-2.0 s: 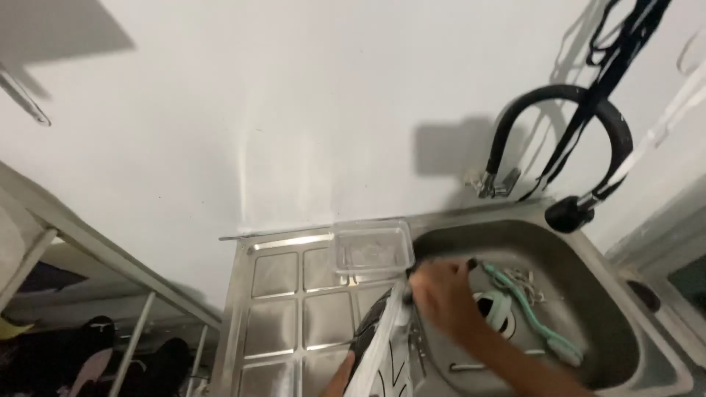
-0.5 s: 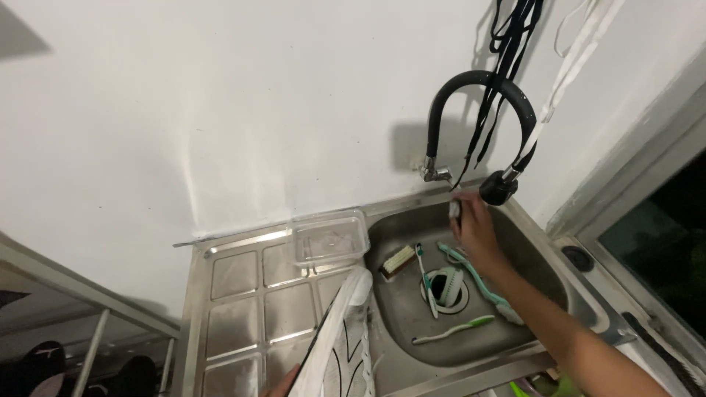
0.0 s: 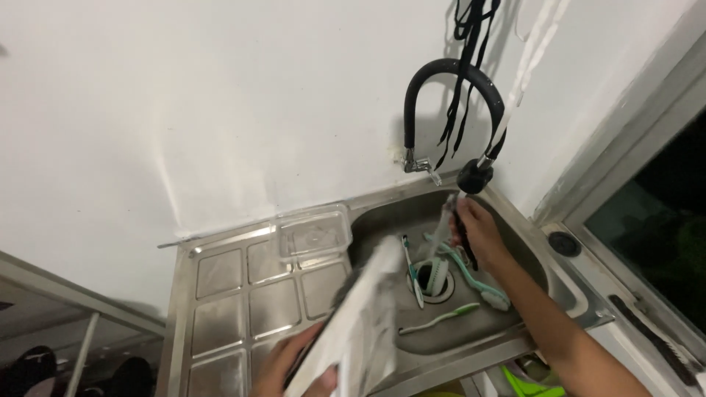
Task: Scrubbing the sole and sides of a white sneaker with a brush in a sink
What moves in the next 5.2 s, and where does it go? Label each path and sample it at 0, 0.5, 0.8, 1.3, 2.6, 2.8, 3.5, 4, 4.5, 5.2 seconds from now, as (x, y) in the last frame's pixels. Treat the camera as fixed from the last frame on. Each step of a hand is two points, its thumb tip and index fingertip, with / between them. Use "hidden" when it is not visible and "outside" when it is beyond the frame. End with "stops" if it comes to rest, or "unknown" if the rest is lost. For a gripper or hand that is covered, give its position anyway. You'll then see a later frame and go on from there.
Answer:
white sneaker with black stripes: (355, 325) (458, 261) (457, 258) (447, 262) (402, 263) (387, 262) (366, 292) (339, 302) (320, 314) (317, 314)
black-handled scrub brush: (461, 229) (485, 221) (496, 232) (489, 233) (420, 186) (436, 213) (413, 230) (383, 230) (329, 232) (377, 254)
chrome faucet lever: (434, 176) (434, 176) (434, 176) (434, 176) (428, 157) stops
left hand: (337, 370)/(325, 326) (456, 261)/(423, 250) (454, 269)/(429, 247) (444, 290)/(418, 251) (411, 302)/(386, 280) (411, 301)/(383, 284) (397, 355)/(407, 352) (298, 360)/(282, 320) (308, 384)/(279, 339) (326, 371)/(290, 326)
right hand: (462, 201)/(451, 214) (488, 201)/(480, 211) (501, 192)/(500, 199) (486, 193)/(483, 196) (408, 180)/(410, 183) (423, 213)/(427, 215) (398, 232)/(401, 240) (368, 238)/(375, 238) (335, 227)/(336, 232) (374, 257)/(378, 258)

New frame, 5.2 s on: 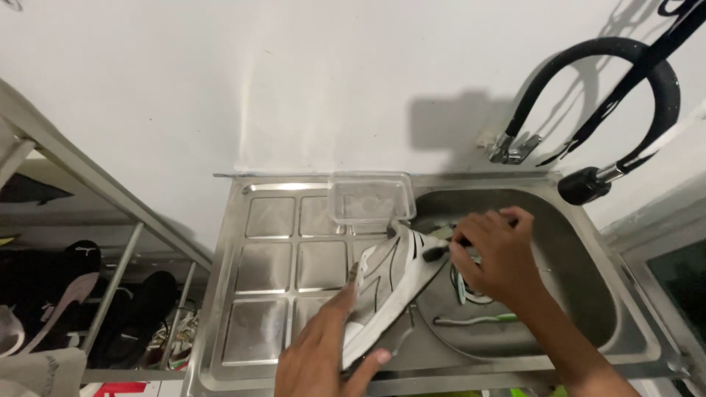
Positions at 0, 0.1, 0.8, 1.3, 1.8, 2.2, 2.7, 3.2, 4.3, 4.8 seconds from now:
white sneaker with black stripes: (388, 289) (392, 288) (394, 293) (398, 292) (400, 290) (402, 295) (398, 291) (400, 287) (397, 294) (400, 294)
black-handled scrub brush: (459, 241) (459, 239) (446, 275) (455, 273) (457, 269) (462, 254) (458, 255) (466, 259) stops
left hand: (390, 351)/(357, 294) (391, 345)/(372, 284) (405, 364)/(396, 303) (392, 361)/(400, 303) (396, 354)/(398, 304) (396, 352)/(398, 304) (394, 345)/(390, 298) (398, 342)/(391, 297) (385, 346)/(378, 285) (384, 346)/(386, 293)
right hand: (456, 244)/(458, 246) (449, 238)/(455, 243) (421, 272)/(437, 286) (425, 271)/(439, 290) (429, 272)/(443, 290) (440, 256)/(449, 271) (437, 253)/(445, 266) (445, 256)/(448, 269) (446, 253)/(449, 261) (447, 250)/(451, 262)

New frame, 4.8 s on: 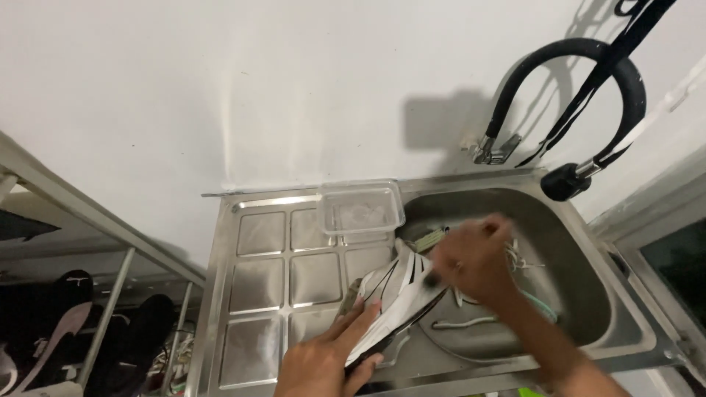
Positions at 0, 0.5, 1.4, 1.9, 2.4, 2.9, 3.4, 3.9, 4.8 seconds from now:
black-handled scrub brush: (458, 262) (439, 282) (446, 287) (448, 286) (466, 276) (473, 273) (476, 265) (466, 254) (429, 294)
left hand: (378, 356)/(377, 302) (376, 354)/(376, 301) (382, 353)/(379, 301) (384, 354)/(379, 300) (385, 356)/(380, 302) (385, 356)/(382, 303) (386, 355)/(382, 302) (390, 354)/(384, 303) (397, 357)/(369, 305)
right hand: (435, 255)/(439, 267) (420, 276)/(427, 282) (423, 281)/(431, 289) (440, 280)/(435, 280) (442, 269)/(450, 284) (449, 266)/(453, 281) (453, 262)/(458, 274) (440, 255)/(442, 258) (407, 292)/(415, 306)

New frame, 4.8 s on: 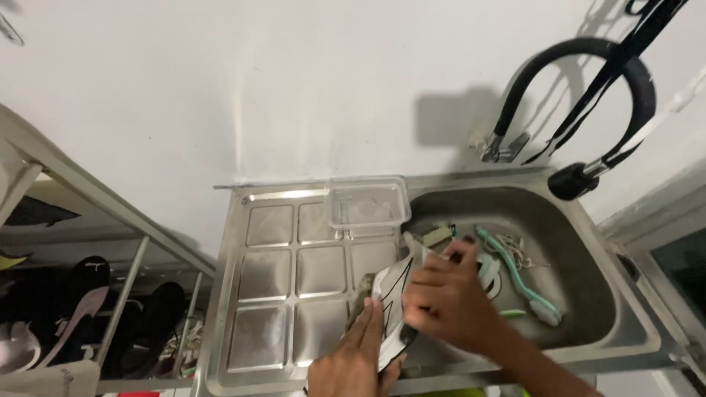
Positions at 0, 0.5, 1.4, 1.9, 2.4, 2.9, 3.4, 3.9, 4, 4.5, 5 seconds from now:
white sneaker with black stripes: (394, 303) (397, 313) (404, 310) (406, 312) (404, 309) (402, 308) (398, 313) (398, 314) (396, 312) (404, 316) (403, 315)
black-handled scrub brush: (436, 292) (465, 291) (475, 266) (476, 271) (467, 285) (464, 288) (449, 294) (451, 299) (443, 320) (450, 330) (448, 330)
left hand: (403, 353)/(377, 301) (384, 384)/(375, 320) (390, 378)/(383, 331) (392, 382)/(386, 333) (392, 381)/(388, 332) (394, 380)/(389, 332) (387, 382)/(390, 335) (388, 382)/(388, 333) (384, 383)/(387, 334) (387, 379)/(389, 333) (393, 378)/(390, 332)
right hand: (414, 289)/(422, 303) (441, 278)/(449, 296) (453, 263)/(461, 275) (453, 264)/(462, 277) (455, 272)/(459, 287) (445, 276)/(453, 284) (425, 288)/(438, 300) (420, 304)/(435, 317) (421, 309)/(433, 321) (430, 314)/(443, 328) (414, 323)/(435, 342)

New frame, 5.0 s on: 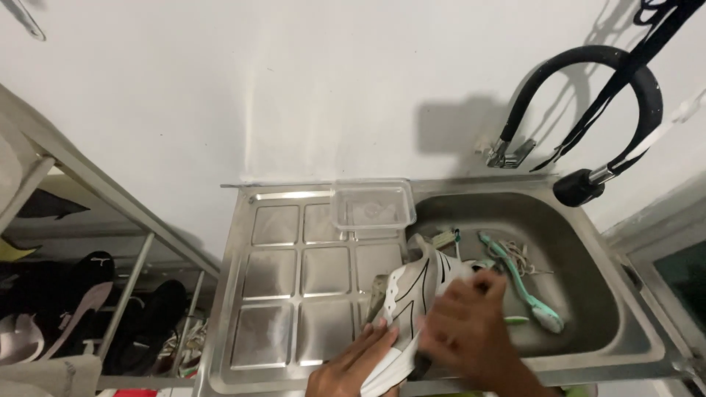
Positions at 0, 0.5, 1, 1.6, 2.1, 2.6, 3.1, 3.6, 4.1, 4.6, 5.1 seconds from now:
white sneaker with black stripes: (406, 311) (408, 308) (419, 311) (380, 314) (381, 317) (395, 308) (400, 310) (406, 306) (406, 309) (398, 308) (527, 252)
black-handled scrub brush: (451, 326) (463, 294) (482, 263) (480, 255) (473, 267) (474, 267) (474, 272) (516, 244) (512, 186) (546, 239) (579, 269)
chrome faucet lever: (525, 150) (525, 150) (525, 150) (525, 150) (525, 150) (525, 150) (525, 150) (525, 150) (523, 151) (528, 172) (528, 172)
left hand: (396, 374)/(394, 328) (396, 395)/(394, 330) (400, 380)/(393, 323) (347, 386)/(341, 332) (350, 347)/(361, 355) (367, 355)/(369, 338) (371, 380)/(374, 327) (379, 379)/(376, 327) (377, 380)/(372, 324) (371, 375)/(367, 329) (489, 293)/(479, 268)
right hand: (417, 319)/(438, 338) (443, 289)/(445, 305) (462, 257)/(470, 273) (441, 273)/(446, 287) (444, 276)/(455, 287) (452, 265)/(455, 278) (461, 262)/(460, 275) (498, 229)/(505, 249) (524, 160)/(524, 139) (553, 206)/(524, 224) (627, 213)/(556, 214)

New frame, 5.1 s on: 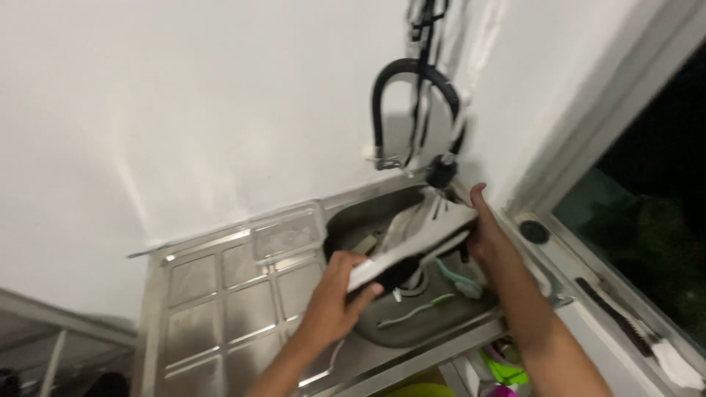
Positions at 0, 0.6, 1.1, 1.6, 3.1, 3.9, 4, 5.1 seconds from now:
white sneaker with black stripes: (413, 240) (417, 219) (414, 224) (407, 256) (358, 296) (320, 325) (318, 326) (318, 347)
black-handled scrub brush: (467, 243) (471, 188) (467, 197) (439, 215) (393, 182) (365, 219) (362, 220) (322, 228)
chrome faucet lever: (405, 171) (405, 171) (405, 171) (405, 171) (399, 152) stops
left hand: (377, 287)/(369, 267) (407, 268)/(391, 251) (407, 273)/(388, 254) (397, 284)/(397, 288) (355, 285)/(348, 246) (295, 360)/(283, 329) (292, 357)/(286, 324) (308, 372)/(295, 330)
right hand: (482, 186)/(440, 200) (461, 179)/(463, 173) (464, 183)/(463, 179) (438, 194)/(423, 192) (386, 166)/(385, 169) (361, 225)/(357, 217) (359, 223)/(350, 212) (324, 236)/(323, 228)

